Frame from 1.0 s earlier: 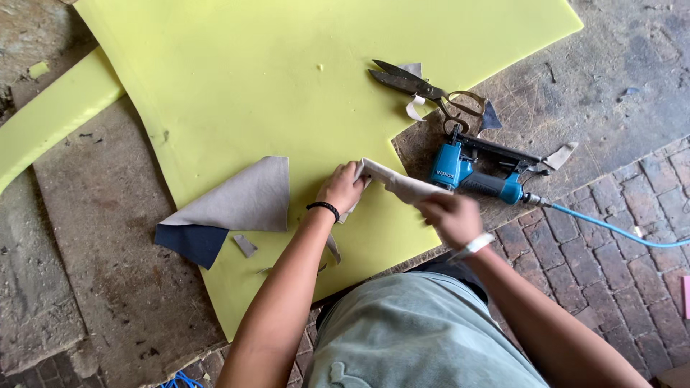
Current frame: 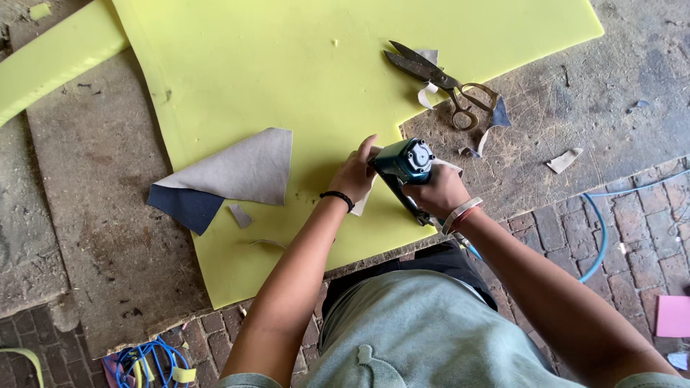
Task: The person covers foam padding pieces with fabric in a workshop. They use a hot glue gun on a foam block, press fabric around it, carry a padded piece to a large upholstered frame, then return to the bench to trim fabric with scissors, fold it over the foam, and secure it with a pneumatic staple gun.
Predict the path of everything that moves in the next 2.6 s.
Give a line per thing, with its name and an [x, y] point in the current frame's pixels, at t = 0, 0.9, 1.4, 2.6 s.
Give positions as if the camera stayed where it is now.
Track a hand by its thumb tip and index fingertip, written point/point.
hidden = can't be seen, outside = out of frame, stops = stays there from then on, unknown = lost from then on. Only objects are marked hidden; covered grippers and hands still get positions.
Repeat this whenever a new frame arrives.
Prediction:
fabric-covered L-shaped piece: [377, 164] [373, 148] [360, 138] [358, 131]
blue pneumatic staple gun: [408, 172] [457, 161] [449, 155] [449, 155]
left hand: [375, 169]/[371, 136] [354, 161]/[327, 132] [341, 195]/[324, 173] [340, 182]/[334, 179]
right hand: [408, 188]/[411, 177] [464, 174]/[460, 145] [354, 173]/[329, 169] [334, 169]/[326, 168]

